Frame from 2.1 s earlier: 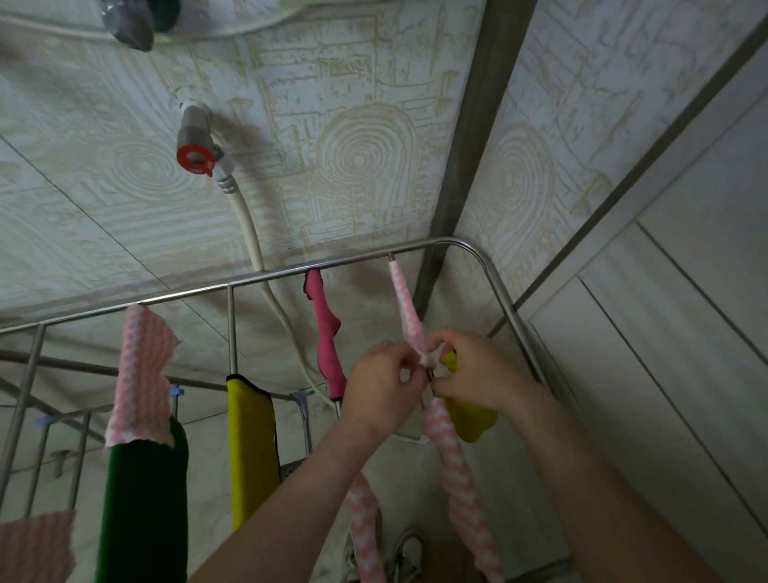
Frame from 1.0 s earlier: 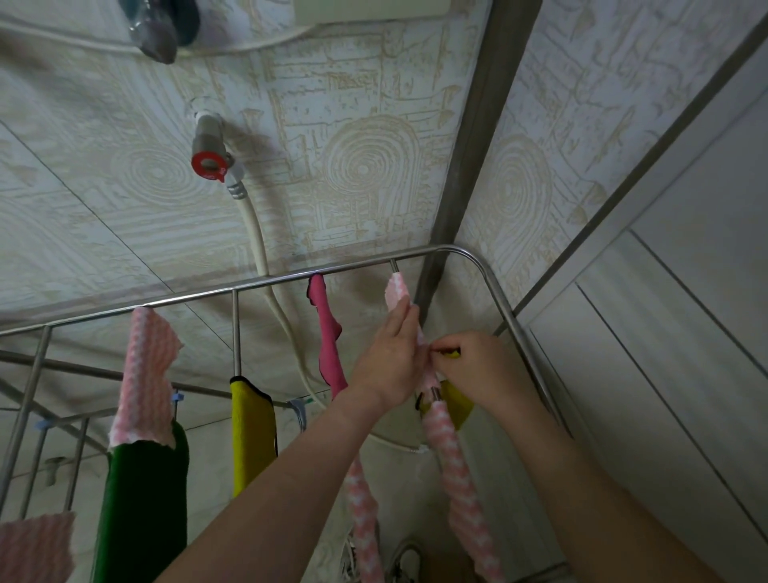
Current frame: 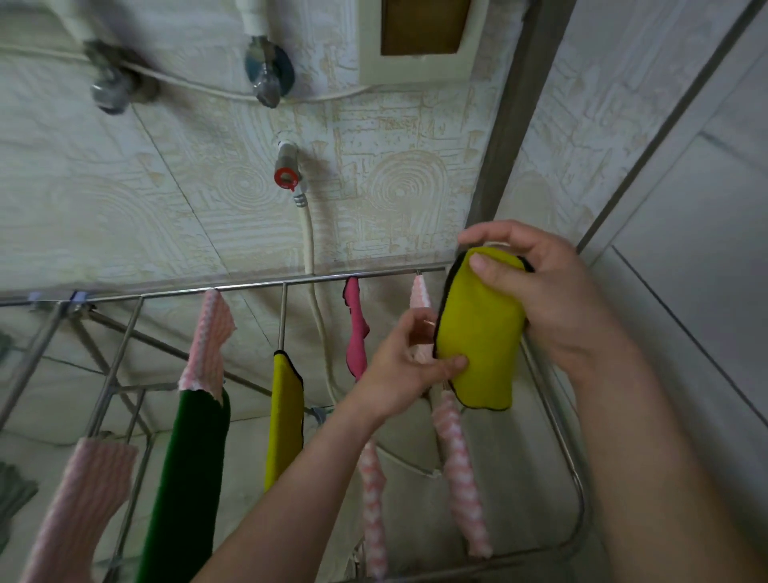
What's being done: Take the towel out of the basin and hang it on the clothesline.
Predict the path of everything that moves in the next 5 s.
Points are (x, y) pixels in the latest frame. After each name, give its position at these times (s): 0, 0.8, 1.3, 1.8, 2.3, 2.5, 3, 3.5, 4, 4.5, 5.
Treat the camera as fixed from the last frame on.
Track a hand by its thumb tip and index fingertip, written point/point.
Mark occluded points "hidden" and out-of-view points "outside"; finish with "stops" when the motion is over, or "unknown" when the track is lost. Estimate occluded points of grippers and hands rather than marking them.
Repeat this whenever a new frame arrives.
small yellow towel with black trim: (480, 327) (118, 376) (45, 369) (158, 375) (161, 366) (161, 368) (154, 367) (152, 358) stops
left hand: (460, 359)/(449, 334) outside outside (47, 305)/(66, 314) (108, 335)/(115, 309) (117, 355)/(123, 321) (112, 398)/(118, 341) (125, 420)/(143, 383) (170, 497)/(173, 425) (119, 538)/(152, 540) outside
right hand: (464, 262)/(457, 241) (142, 326)/(132, 327) (27, 305)/(18, 296) (161, 312)/(199, 284) (131, 337)/(137, 320) (116, 362)/(123, 324) (178, 360)/(189, 350) (148, 456)/(183, 425) (154, 525)/(159, 509) outside outside

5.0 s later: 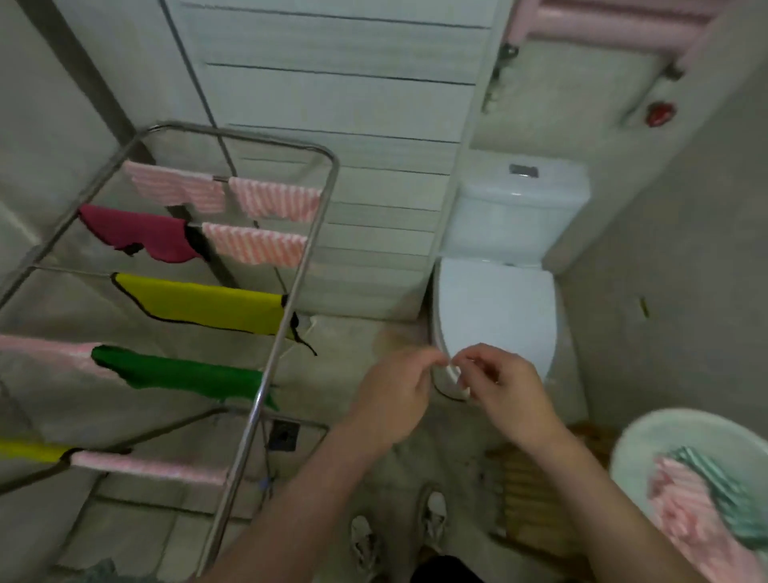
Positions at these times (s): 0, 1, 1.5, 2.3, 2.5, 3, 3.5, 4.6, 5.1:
pink striped towel: (690, 511) (734, 517) outside outside outside (557, 521) outside outside outside
pink striped towel: hidden (735, 557) (763, 560) outside outside (603, 464) outside outside outside
left hand: (429, 370)/(451, 361) (687, 554)/(682, 523) (743, 519)/(761, 514) outside (740, 435)/outside (521, 408)/(509, 437) outside/(270, 541) outside outside
right hand: (460, 362)/(451, 368) (684, 582)/(680, 567) outside outside/(754, 420) (760, 478)/(733, 456) (547, 370)/(532, 379) outside outside outside

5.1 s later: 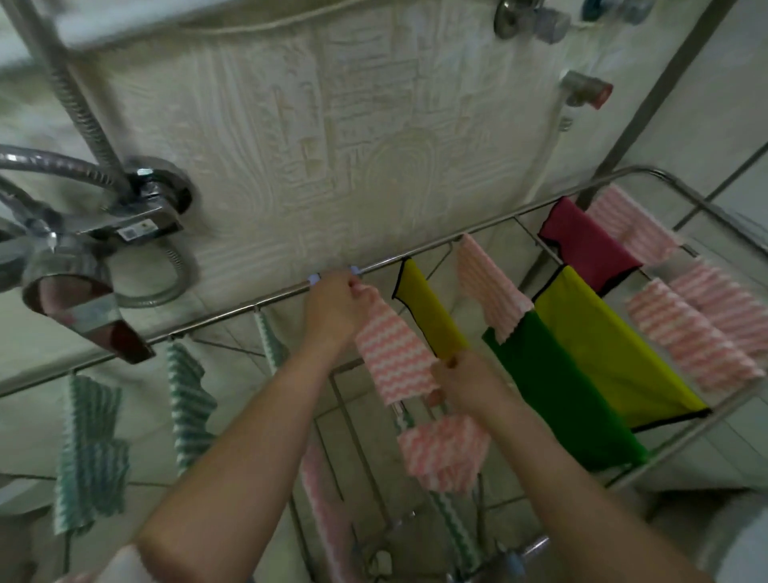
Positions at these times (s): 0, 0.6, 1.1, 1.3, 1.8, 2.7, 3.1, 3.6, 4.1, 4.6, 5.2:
pink striped towel: (392, 349) (370, 339) (370, 337) (363, 331) (356, 334) stops
pink striped towel: (444, 452) (431, 452) (425, 457) (425, 455) (417, 427) outside outside outside outside outside outside
left hand: (363, 283)/(360, 285) (368, 330)/(363, 303) (381, 339)/(346, 282) (389, 357)/(353, 295) (391, 329)/(407, 352) outside/(393, 563) outside outside unknown
right hand: (436, 364)/(436, 387) (385, 371)/(403, 383) (377, 368)/(398, 378) (377, 374)/(389, 380) (410, 359)/(397, 353) (535, 551)/(520, 526) outside outside outside outside outside

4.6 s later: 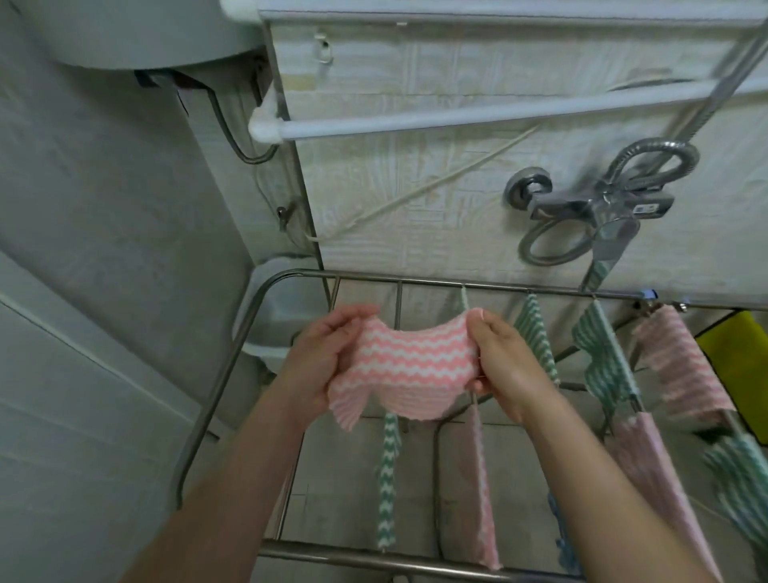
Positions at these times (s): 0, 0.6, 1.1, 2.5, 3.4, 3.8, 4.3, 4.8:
pink striped towel: (406, 367) (397, 374) (401, 329) (397, 304) (393, 334) (393, 334) hidden hidden
left hand: (366, 325)/(380, 311) (356, 342)/(381, 328) (375, 324)/(370, 276) (402, 359)/(401, 308) (467, 350)/(484, 350) outside unknown
right hand: (469, 310)/(457, 329) (436, 317)/(430, 321) (432, 297)/(440, 293) (400, 289)/(406, 295) (524, 385)/(516, 393) outside unknown

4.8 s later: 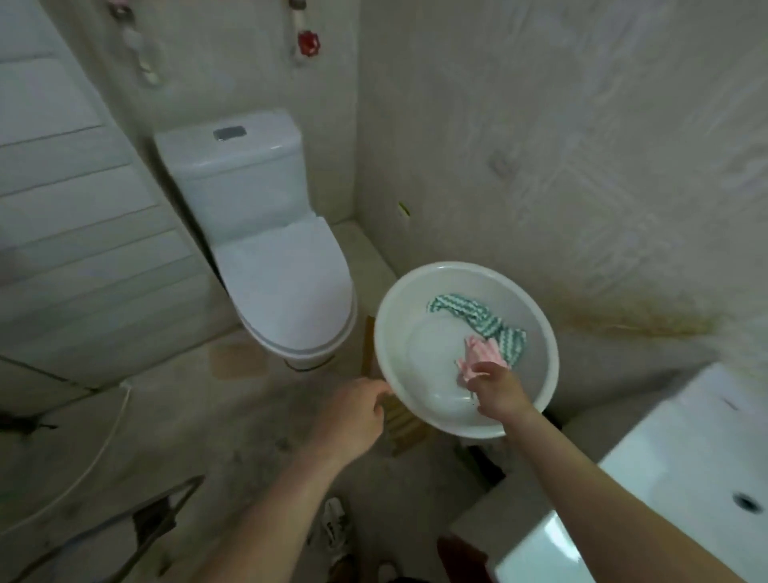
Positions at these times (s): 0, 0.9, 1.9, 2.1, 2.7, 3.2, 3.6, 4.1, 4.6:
pink striped towel: (482, 357) (474, 363) (450, 332) (456, 336) (424, 357) (189, 534) outside hidden hidden
green striped towel: (510, 344) (510, 344) (470, 331) (483, 346) (463, 357) (314, 458) outside outside hidden
left hand: (377, 396)/(396, 382) (465, 365)/(466, 371) (444, 320)/(447, 319) (456, 313)/(459, 310) (416, 351)/(401, 355) (222, 417)/(244, 397) outside unknown
right hand: (468, 382)/(469, 370) (467, 379)/(467, 382) (493, 328)/(491, 320) (471, 305)/(461, 304) (430, 313)/(419, 312) (218, 417)/(195, 376) outside outside unknown

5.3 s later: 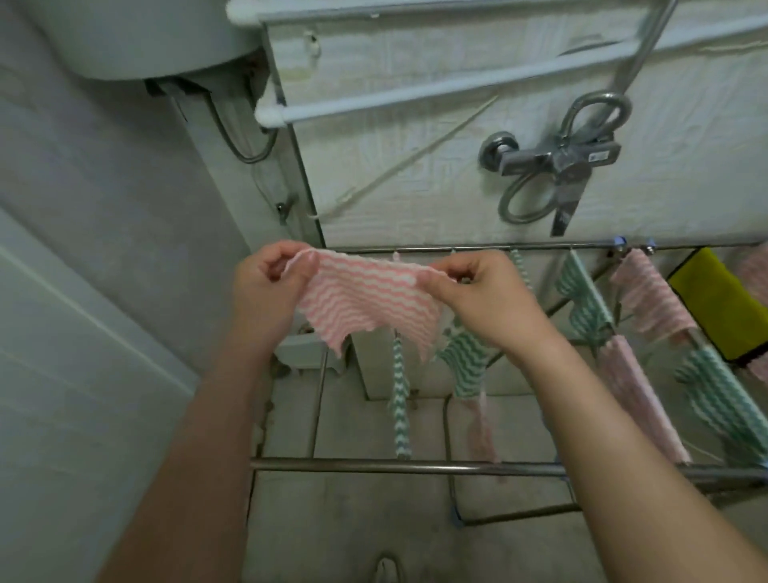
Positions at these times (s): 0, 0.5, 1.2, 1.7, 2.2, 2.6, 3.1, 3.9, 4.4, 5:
pink striped towel: (370, 298) (329, 406) (350, 393) (348, 408) (344, 416) (341, 435) stops
green striped towel: (464, 357) (378, 409) (354, 415) (352, 414) (341, 403) (330, 369) (315, 326) (331, 316) (332, 293) (335, 293)
left hand: (313, 255)/(319, 255) (288, 352)/(286, 337) (318, 390)/(316, 362) (320, 424)/(310, 350) (313, 385)/(308, 344) (328, 345)/(325, 351) (293, 337)/(292, 331) (291, 274)/(302, 286) (308, 281)/(300, 262) (336, 307)/(340, 274)
right hand: (418, 275)/(417, 289) (347, 345)/(348, 355) (318, 362)/(323, 377) (311, 365)/(322, 349) (310, 350)/(320, 352) (304, 314)/(309, 304) (330, 284)/(337, 275) (364, 281)/(373, 277) (360, 272)/(367, 251) (384, 300)/(400, 303)

